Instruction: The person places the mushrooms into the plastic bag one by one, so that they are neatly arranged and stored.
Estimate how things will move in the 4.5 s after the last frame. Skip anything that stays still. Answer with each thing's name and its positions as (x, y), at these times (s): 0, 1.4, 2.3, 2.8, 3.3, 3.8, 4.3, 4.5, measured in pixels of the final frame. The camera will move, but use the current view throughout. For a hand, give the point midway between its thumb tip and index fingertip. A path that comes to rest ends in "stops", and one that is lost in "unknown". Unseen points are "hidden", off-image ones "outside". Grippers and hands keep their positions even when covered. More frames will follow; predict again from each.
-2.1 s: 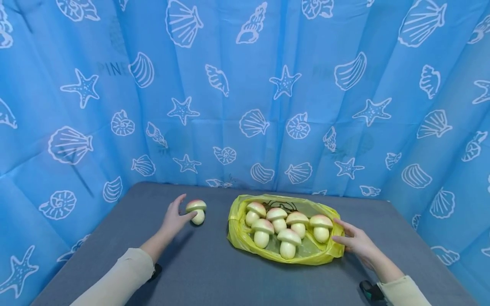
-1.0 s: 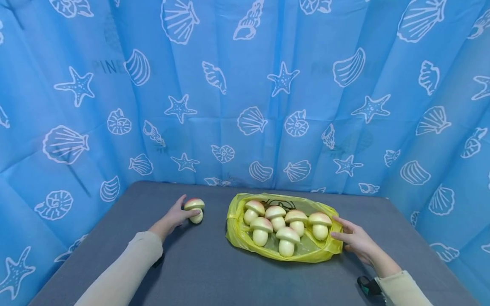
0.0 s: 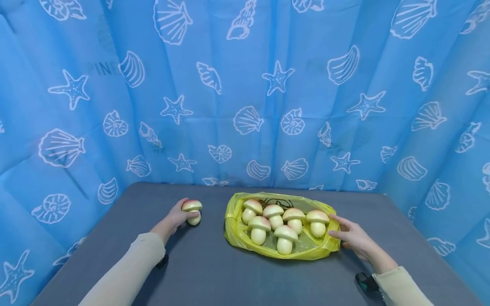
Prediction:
cream toy mushroom with reddish cap: (192, 211) (234, 216) (269, 220) (282, 221) (290, 220) (306, 227) (310, 235) (310, 239)
left hand: (197, 205) (239, 212) (273, 216) (288, 217) (296, 218) (312, 224) stops

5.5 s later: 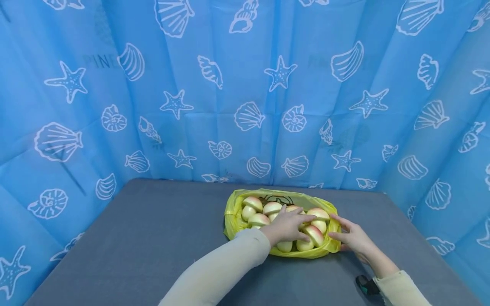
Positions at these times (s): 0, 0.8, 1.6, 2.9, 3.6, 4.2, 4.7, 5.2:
left hand: (319, 229) (315, 229) (286, 214) (139, 204) (136, 213) (138, 216) (142, 219) (157, 221)
right hand: (334, 223) (334, 223) (338, 221) (377, 197) (373, 205) (369, 207) (340, 204) (293, 202)

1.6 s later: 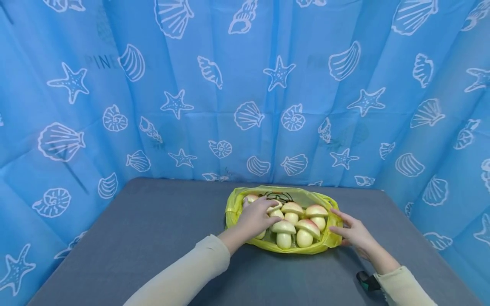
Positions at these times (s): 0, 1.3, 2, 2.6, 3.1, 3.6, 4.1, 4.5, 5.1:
left hand: (285, 211) (141, 203) (138, 211) (140, 215) (144, 217) (159, 219) (164, 221) stops
right hand: (336, 218) (374, 194) (371, 202) (366, 203) (338, 201) (292, 200) (277, 203) stops

